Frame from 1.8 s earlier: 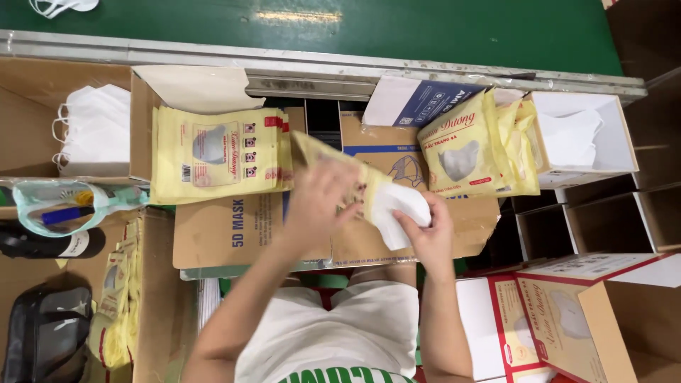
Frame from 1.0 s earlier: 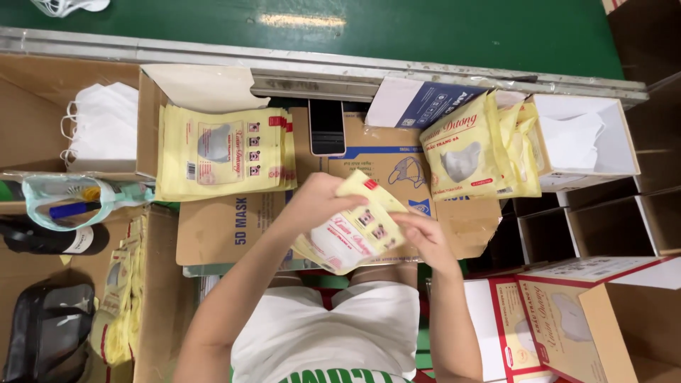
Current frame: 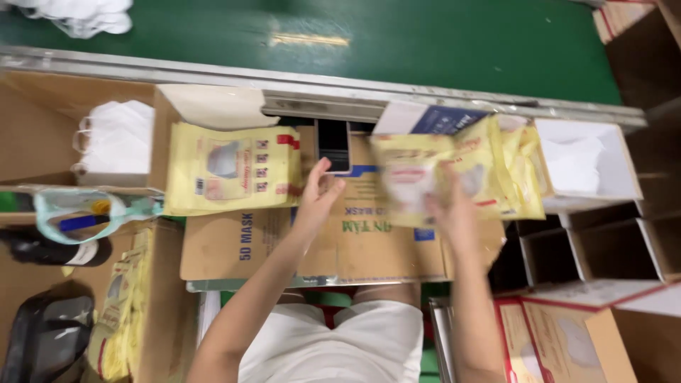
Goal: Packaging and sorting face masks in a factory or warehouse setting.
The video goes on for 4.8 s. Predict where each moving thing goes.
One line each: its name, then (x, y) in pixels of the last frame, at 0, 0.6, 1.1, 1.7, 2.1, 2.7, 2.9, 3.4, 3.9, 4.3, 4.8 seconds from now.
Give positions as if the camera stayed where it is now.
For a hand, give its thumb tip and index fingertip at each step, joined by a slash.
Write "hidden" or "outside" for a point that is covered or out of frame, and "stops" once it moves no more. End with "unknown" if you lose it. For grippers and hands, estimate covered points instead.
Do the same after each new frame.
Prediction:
yellow mask pouch: (411, 176) (433, 169) stops
stack of white face masks: (80, 14) (80, 14) outside (370, 213) (365, 204) (357, 215) (348, 207) (361, 218) (355, 204) (391, 229) (383, 241)
yellow mask pouch: (230, 167) (230, 167) (230, 167) (230, 167) (230, 167) (230, 167) (230, 167) (224, 174) (328, 171) (341, 193) (328, 243)
left hand: (341, 180)/(330, 164) (233, 100)/(207, 72) (179, 21)/(172, 7) (359, 231)/(342, 161) (366, 228)/(344, 174) (352, 240)/(339, 196) (347, 230)/(335, 201) (273, 178)/(267, 173) (337, 210)/(330, 196) (360, 231)/(354, 207) (358, 241)/(349, 227)
right hand: (427, 197)/(446, 162) (338, 249)/(336, 231) (340, 249)/(339, 238) (380, 236)/(389, 212) (359, 233)/(397, 187) (346, 244)/(372, 202) (358, 232)/(382, 202) (371, 229)/(378, 218) (371, 217)/(381, 198) (389, 227)/(404, 210) (386, 255)/(388, 226)

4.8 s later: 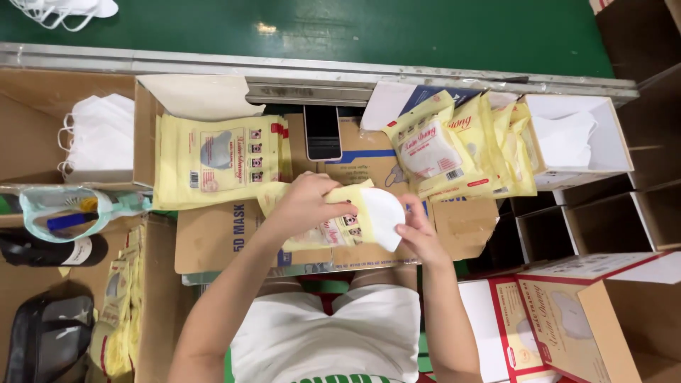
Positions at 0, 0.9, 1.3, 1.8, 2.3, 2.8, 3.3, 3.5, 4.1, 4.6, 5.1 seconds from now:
yellow mask pouch: (325, 218) (348, 234) (354, 237) (358, 240) (426, 143) hidden hidden hidden hidden hidden hidden
bunch of filled yellow mask pouches: (473, 147) (473, 147) (473, 147) (473, 147) (422, 143) (383, 144) (495, 181) (561, 210) (663, 347) (617, 314) (633, 313)
bunch of filled yellow mask pouches: (503, 144) (503, 144) (503, 144) (503, 144) (471, 122) (659, 314) (575, 316) (604, 325) hidden hidden hidden
left hand: (356, 216)/(346, 203) (353, 207)/(344, 214) (359, 210)/(353, 219) (352, 229)/(357, 218) (446, 142)/(399, 106) (359, 131)/(366, 113) (453, 167)/(471, 138) (515, 191)/(537, 157) (626, 344)/(655, 284) (409, 222)/(420, 199) (341, 240)/(349, 225)
right hand: (385, 231)/(386, 201) (373, 226)/(369, 221) (381, 237)/(375, 233) (421, 219)/(424, 213) (456, 164)/(479, 139) outside (611, 327)/(613, 325) (654, 318)/(648, 322) outside (624, 326)/(619, 318) (519, 271)/(549, 251)

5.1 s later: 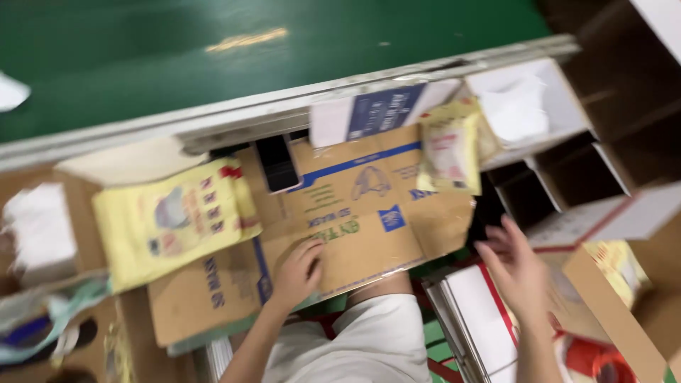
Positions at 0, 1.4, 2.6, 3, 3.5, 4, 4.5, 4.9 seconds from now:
stack of white face masks: (9, 91) (9, 91) (9, 91) (96, 52) (367, 188) (343, 206) (340, 215) (331, 201)
left hand: (318, 263)/(322, 246) (309, 270)/(309, 260) (85, 114)/outside (131, 64)/(106, 49) (332, 230)/(298, 164) (339, 245)/(303, 190) (332, 243)/(310, 204) (318, 230)/(310, 220)
right hand: (491, 244)/(513, 217) (341, 239)/(343, 235) (341, 231)/(342, 228) (340, 229)/(342, 226) (353, 219)/(357, 190) (332, 245)/(356, 191) (324, 251)/(350, 195) (339, 223)/(338, 208)

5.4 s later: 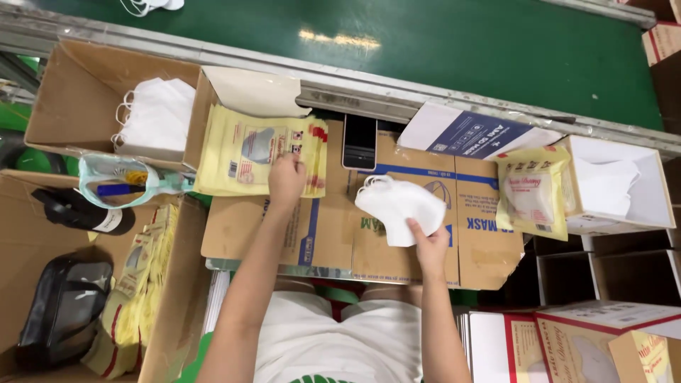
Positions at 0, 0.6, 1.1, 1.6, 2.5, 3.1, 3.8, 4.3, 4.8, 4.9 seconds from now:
stack of white face masks: (401, 210) (423, 210) (424, 238) hidden hidden hidden hidden hidden hidden hidden
yellow mask pouch: (259, 154) (369, 168) (369, 234) (357, 246) (378, 244) (521, 172) (521, 185) stops
left hand: (302, 162)/(296, 157) (389, 210)/(387, 207) (383, 239)/(383, 225) (399, 232)/(388, 224) (395, 221)/(394, 214) (373, 222)/(372, 199) (374, 225)/(374, 205) (292, 273)/(289, 230) (226, 180)/(229, 157) (200, 178)/(204, 155)
right hand: (412, 217)/(418, 206) (422, 216)/(438, 203) (421, 242)/(428, 220) (399, 256)/(393, 243) (413, 242)/(422, 219) (530, 182)/(545, 153) (401, 224)/(402, 219) (672, 242)/outside (627, 237)/(642, 219) (602, 261)/(612, 246)

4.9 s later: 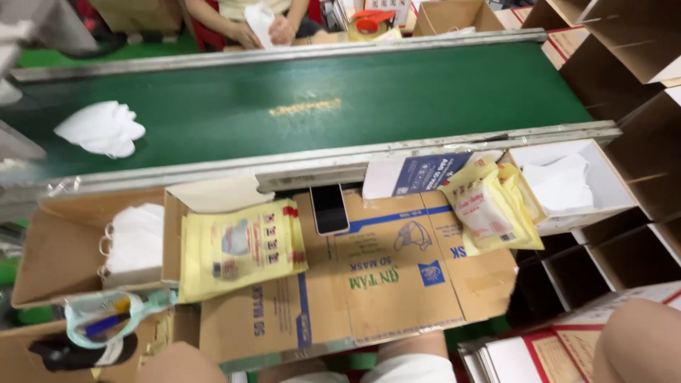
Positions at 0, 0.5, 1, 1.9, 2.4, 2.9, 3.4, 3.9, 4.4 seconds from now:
stack of white face masks: (101, 129) (101, 129) (101, 129) (101, 129) (101, 129) (101, 129) (101, 129) (200, 106) (374, 257)
left hand: (166, 295)/(166, 273) (166, 300)/(172, 281) outside (318, 301)/(318, 301) (317, 301)/(317, 299) (317, 300)/(317, 297) (175, 180)/(145, 161) (219, 124)/(217, 117) (358, 274)/(334, 218)
right hand: (558, 252)/(560, 236) (597, 329)/(593, 312) (628, 348)/(609, 325) (365, 279)/(365, 275) (362, 278)/(363, 275) (362, 278)/(364, 275) (365, 280)/(366, 275) (366, 279)/(366, 275) (375, 275)/(384, 246)

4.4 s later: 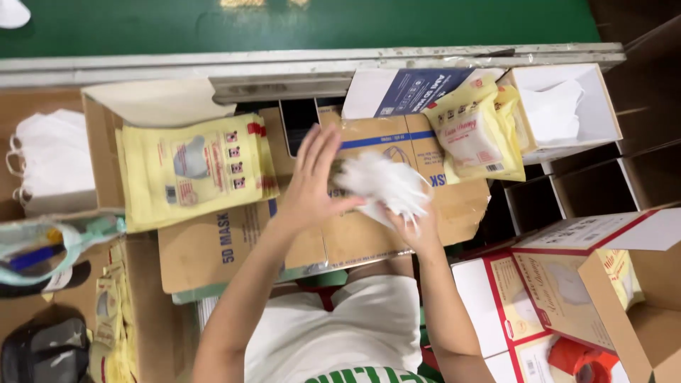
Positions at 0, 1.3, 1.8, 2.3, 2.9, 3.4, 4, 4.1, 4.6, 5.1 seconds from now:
stack of white face masks: (385, 186) (363, 197) (362, 191) (404, 227) (381, 232) hidden hidden hidden hidden hidden
yellow mask pouch: (194, 170) (194, 170) (279, 161) (345, 195) (336, 256) (346, 269) (353, 237) (350, 236) (362, 231) (474, 143)
left hand: (365, 203)/(345, 137) (273, 173)/(275, 174) (322, 192)/(312, 185) (362, 220)/(354, 192) (357, 232)/(349, 223) (369, 226)/(355, 230) (342, 205)/(346, 206) (342, 203)/(345, 203) (356, 207)/(356, 201) (351, 220)/(349, 197)
right hand: (379, 203)/(394, 172) (376, 206)/(382, 193) (377, 200)/(384, 181) (401, 216)/(415, 198) (400, 234)/(396, 215) (377, 254)/(363, 241) (393, 233)/(389, 210) (392, 231)/(389, 208) (390, 226)/(389, 214) (489, 144)/(489, 129)

